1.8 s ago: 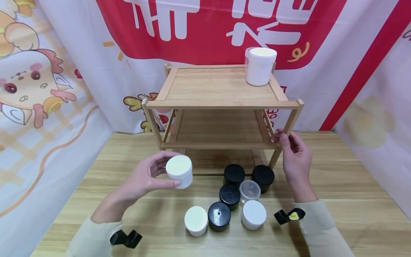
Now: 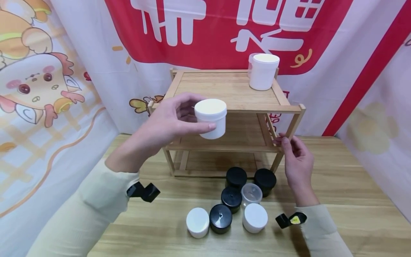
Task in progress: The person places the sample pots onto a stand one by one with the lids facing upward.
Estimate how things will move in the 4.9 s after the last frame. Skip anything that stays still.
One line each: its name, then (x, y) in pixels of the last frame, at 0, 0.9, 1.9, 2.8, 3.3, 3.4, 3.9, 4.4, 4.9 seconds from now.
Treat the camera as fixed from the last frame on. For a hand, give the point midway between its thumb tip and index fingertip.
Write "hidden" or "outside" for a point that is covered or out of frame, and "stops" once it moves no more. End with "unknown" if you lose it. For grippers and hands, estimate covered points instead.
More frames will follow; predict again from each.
white plastic pot with lid: (211, 119) (238, 89) (256, 90) (267, 86) stops
left hand: (207, 114) (235, 84) (252, 84) (263, 82) (264, 82) (264, 82) (263, 81) (253, 78) (246, 113)

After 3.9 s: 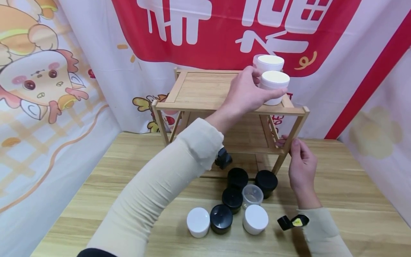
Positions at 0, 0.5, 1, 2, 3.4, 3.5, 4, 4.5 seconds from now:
left hand: (268, 82) (258, 79) (251, 114) (232, 176) stops

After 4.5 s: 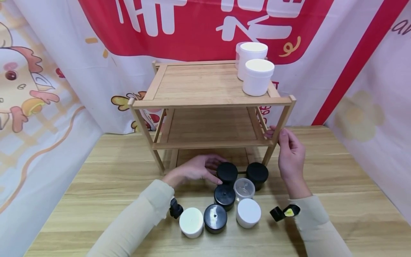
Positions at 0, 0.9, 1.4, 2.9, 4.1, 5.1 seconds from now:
tall black plastic pot with lid: (227, 173) (224, 170) (218, 168) (213, 167) (217, 100) (218, 65)
left hand: (221, 172) (217, 166) (212, 164) (206, 164) (206, 91) (213, 56)

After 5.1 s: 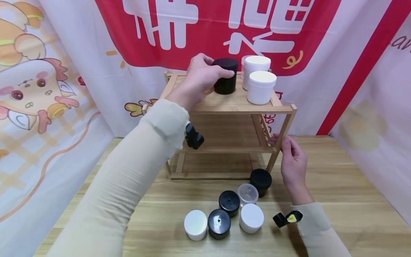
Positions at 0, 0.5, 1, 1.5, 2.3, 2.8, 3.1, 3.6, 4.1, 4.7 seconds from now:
tall black plastic pot with lid: (225, 76) (228, 72) (228, 70) (229, 70) (231, 67) stops
left hand: (221, 67) (224, 63) (223, 63) (221, 65) (223, 64) (223, 63) (224, 63) (223, 64) (212, 65) (219, 70)

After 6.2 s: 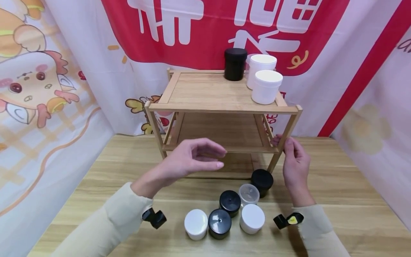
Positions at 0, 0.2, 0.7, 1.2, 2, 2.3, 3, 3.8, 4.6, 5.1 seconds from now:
white plastic pot with lid: (196, 224) (196, 224) (196, 224) (196, 224) (196, 224) (196, 224) (194, 218) (200, 174) (214, 122) (216, 97)
left hand: (219, 158) (211, 169) (190, 192) (188, 213) (195, 222) (194, 223) (193, 216) (197, 171) (210, 115) (212, 88)

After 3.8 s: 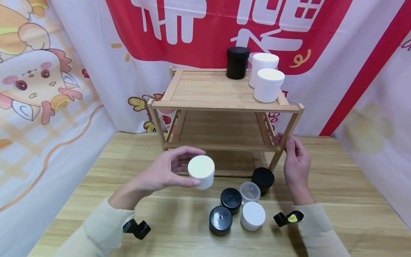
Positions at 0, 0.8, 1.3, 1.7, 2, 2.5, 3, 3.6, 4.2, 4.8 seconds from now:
white plastic pot with lid: (202, 172) (217, 120) (218, 95) (222, 84) (224, 79) (228, 77) (231, 75) (235, 76) stops
left hand: (199, 168) (212, 113) (215, 86) (218, 75) (220, 70) (225, 67) (227, 66) (232, 68) stops

